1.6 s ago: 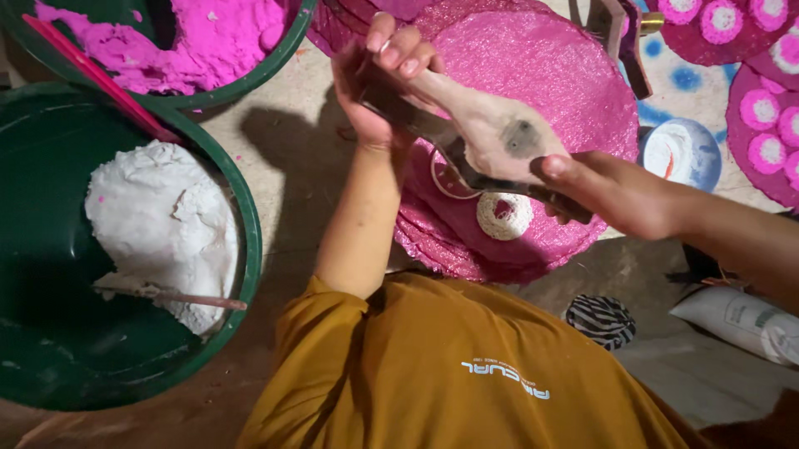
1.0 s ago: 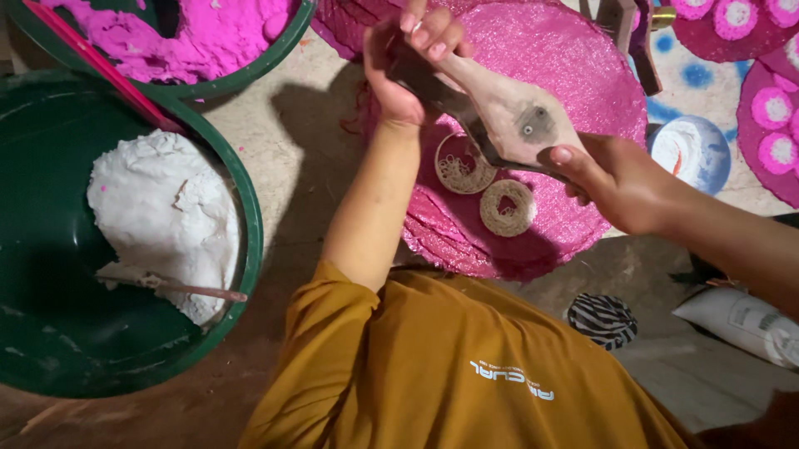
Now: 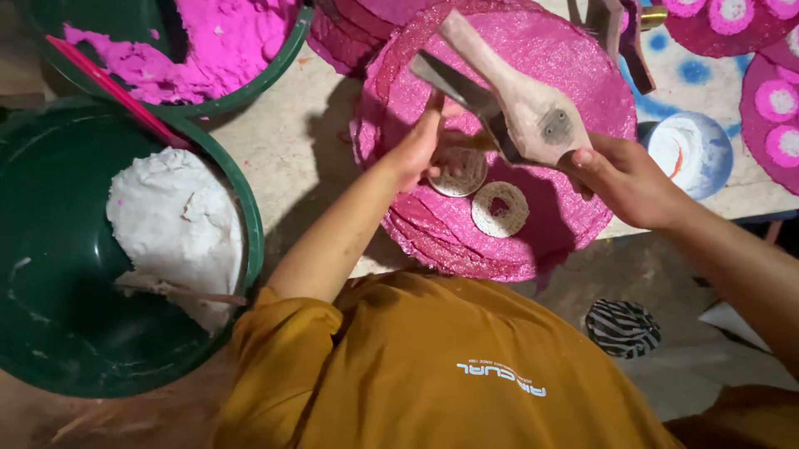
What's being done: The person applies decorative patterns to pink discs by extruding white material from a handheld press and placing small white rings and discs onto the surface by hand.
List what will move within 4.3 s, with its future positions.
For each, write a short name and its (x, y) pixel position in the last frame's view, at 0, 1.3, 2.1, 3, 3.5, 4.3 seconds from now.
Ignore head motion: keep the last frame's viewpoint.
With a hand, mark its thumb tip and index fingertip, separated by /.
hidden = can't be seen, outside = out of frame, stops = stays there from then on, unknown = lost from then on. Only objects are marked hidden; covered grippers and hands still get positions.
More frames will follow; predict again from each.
wooden dough press with brass nozzle: (534, 127) (539, 117) (472, 73) (489, 53) (528, 33) (642, 115)
thin pale pink ring mold: (457, 168) (438, 102) (438, 112) (438, 112) (444, 113) hidden
left hand: (434, 94)/(468, 105) (446, 81)/(436, 23) (335, 7)/(371, 29) outside (422, 48)/(444, 66) (414, 154)/(424, 124)
right hand: (577, 151)/(568, 171) (588, 142)/(550, 177) (503, 77)/(529, 108) (523, 60)/(533, 72) (565, 52)/(559, 88) (668, 178)/(603, 168)

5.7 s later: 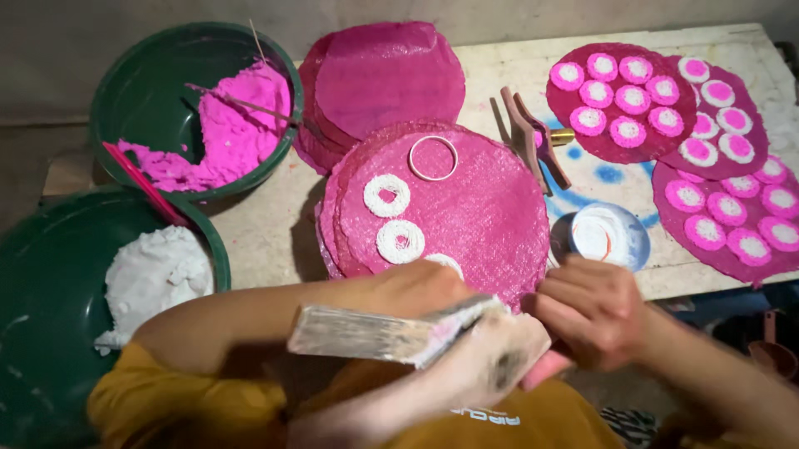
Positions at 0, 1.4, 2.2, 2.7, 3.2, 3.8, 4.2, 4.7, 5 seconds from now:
wooden dough press with brass nozzle: (481, 349) (180, 311) (58, 296) outside outside (27, 281) (172, 249) (151, 241) (92, 228)
wooden spatula coated in white dough: (156, 329) (156, 329) (156, 329) (118, 301) (151, 301) (183, 302) (158, 272) (121, 272) (140, 256)
left hand: (478, 357)/(482, 345) (175, 359)/(186, 336) (84, 329)/(75, 303) outside outside (43, 280)/(11, 250) (182, 269)/(180, 236) (160, 264)/(153, 223) (125, 261)/(118, 225)
right hand: (517, 383)/(541, 311) (176, 340)/(138, 357) (106, 318)/(62, 308) (137, 296)/(136, 290) (162, 304)/(143, 295) (198, 320)/(195, 300) (177, 284)/(184, 271) (158, 295)/(158, 275) (171, 287)/(184, 260)

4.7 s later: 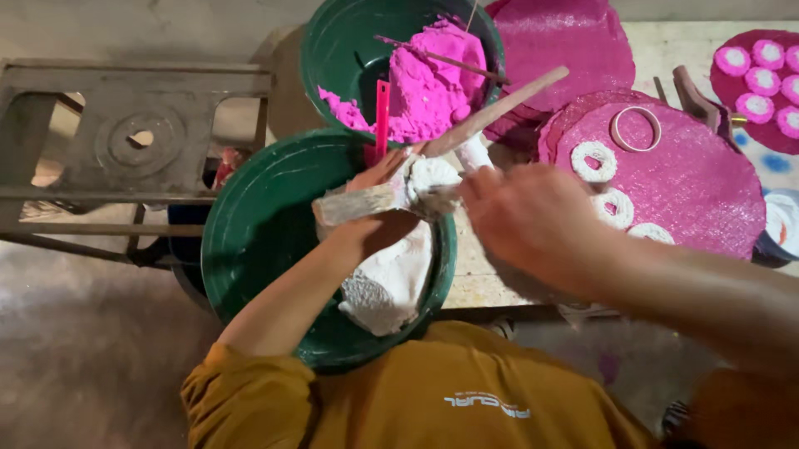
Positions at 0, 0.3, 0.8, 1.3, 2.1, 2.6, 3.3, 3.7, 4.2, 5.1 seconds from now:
wooden dough press with brass nozzle: (427, 177) (367, 160) (411, 203) (410, 194) (376, 140) (361, 86) (735, 267) (740, 230) outside outside
thin pale pink ring mold: (635, 128) (635, 128) (635, 128) (635, 128) (635, 128) (635, 128) (635, 128) (635, 128) (635, 128) (591, 165)
wooden spatula coated in white dough: (452, 195) (493, 178) (439, 221) (434, 218) (430, 151) (420, 278) stops
round pink mesh mat: (659, 185) (659, 185) (659, 185) (659, 185) (659, 185) (659, 185) (659, 185) (659, 185) (608, 185) (689, 142)
left hand: (433, 200)/(431, 160) (393, 194)/(386, 161) (418, 215)/(420, 182) (409, 208)/(404, 160) (389, 150)/(363, 103) (376, 135)/(379, 132) (670, 281)/(677, 245) (713, 241)/(719, 221) (543, 114)/(538, 111) (593, 192)/(596, 183)
right hand: (503, 217)/(497, 199) (557, 204)/(547, 184) (486, 229)/(471, 211) (465, 224)/(463, 206) (456, 199)/(447, 176) (453, 247)/(445, 192) outside outside/(732, 250) outside/(785, 224) outside/(752, 198)

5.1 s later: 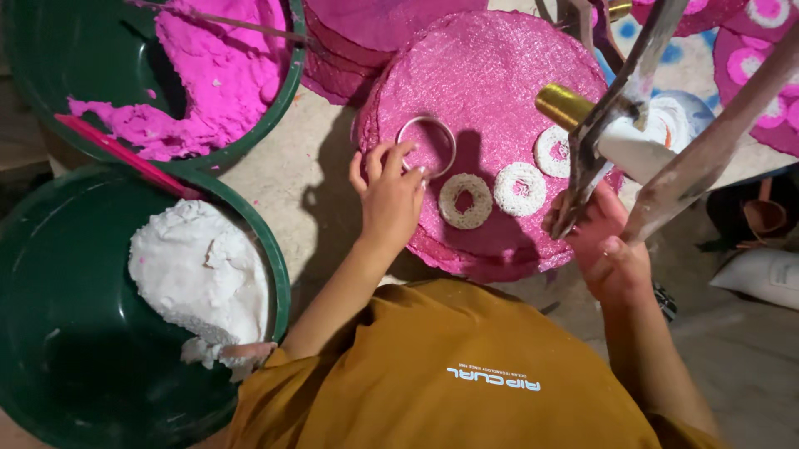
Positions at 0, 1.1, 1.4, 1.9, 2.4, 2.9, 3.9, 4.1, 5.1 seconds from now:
wooden dough press with brass nozzle: (637, 150) (518, 132) (490, 120) (489, 119) (457, 131) (595, 117) (497, 98) (473, 43) (459, 61)
thin pale pink ring mold: (426, 147) (425, 156) (425, 156) (425, 156) (425, 156) (430, 161) (434, 105) (434, 92) (434, 92)
left hand: (425, 186)/(426, 175) (359, 73)/(385, 38) (341, 51)/(370, 39) (367, 44)/(386, 50) (325, 40)/(352, 47) (434, 187)/(424, 122) outside outside outside/(367, 3)
right hand: (608, 244)/(576, 181) (581, 137)/(549, 174) (546, 125)/(518, 162) (535, 128)/(536, 181) (504, 144)/(512, 193) (662, 153)/(596, 154) (552, 99)/(531, 150) (523, 43)/(530, 112) (503, 65)/(523, 116)

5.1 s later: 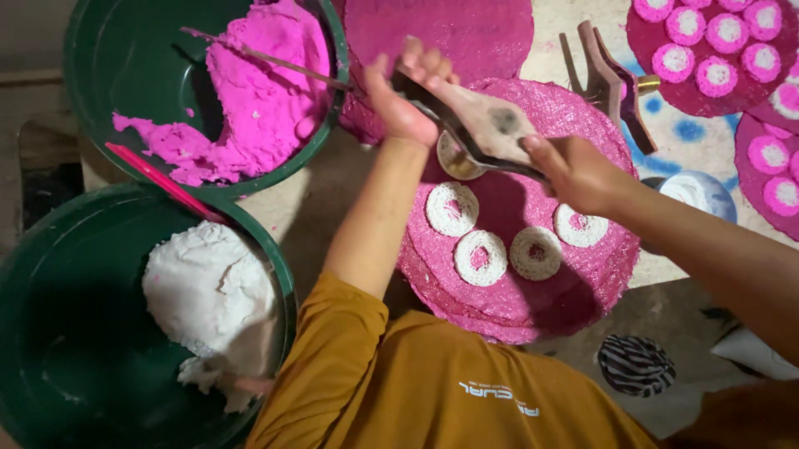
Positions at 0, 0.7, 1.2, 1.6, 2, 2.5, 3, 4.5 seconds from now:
wooden dough press with brass nozzle: (493, 128) (646, 171) (687, 208) (564, 398) outside (258, 410) outside outside
thin pale pink ring mold: (463, 152) (468, 145) (508, 187) (509, 194) stops
wooden spatula coated in white dough: (232, 382) (232, 382) (232, 382) (232, 382) (232, 382) (231, 372) (230, 364) (146, 340)
left hand: (385, 51)/(411, 67) (471, 185)/(455, 112) (497, 227)/(497, 204) (555, 371)/(558, 355) outside/(557, 438) (247, 440)/(269, 405) (27, 435)/outside outside
right hand: (535, 137)/(548, 183) (695, 218)/(615, 210) (714, 275)/(644, 248) (639, 421)/(640, 347) outside (539, 348)/(532, 325) (247, 383)/(230, 360) (122, 421)/(81, 397)

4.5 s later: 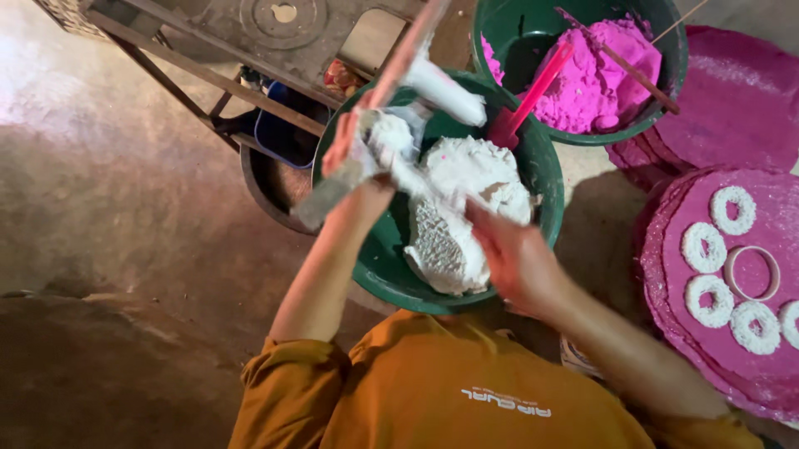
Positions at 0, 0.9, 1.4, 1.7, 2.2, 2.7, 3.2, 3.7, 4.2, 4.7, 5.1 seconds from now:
wooden dough press with brass nozzle: (390, 125) (519, 190) (668, 333) (786, 324) outside outside outside outside outside outside outside
thin pale pink ring mold: (752, 272) (752, 272) (752, 272) (752, 272) (752, 272) (752, 272) (752, 272) (752, 272) (789, 255) outside outside
wooden spatula coated in white dough: (443, 200) (428, 226) (421, 238) stops
left hand: (396, 142)/(377, 101) (480, 241)/(501, 230) (634, 336)/(626, 313) (719, 339)/(731, 311) outside (798, 134)/outside outside outside (765, 284)/outside outside outside
right hand: (474, 231)/(464, 197) (595, 211)/(585, 157) (743, 394)/outside outside outside outside outside outside outside outside outside

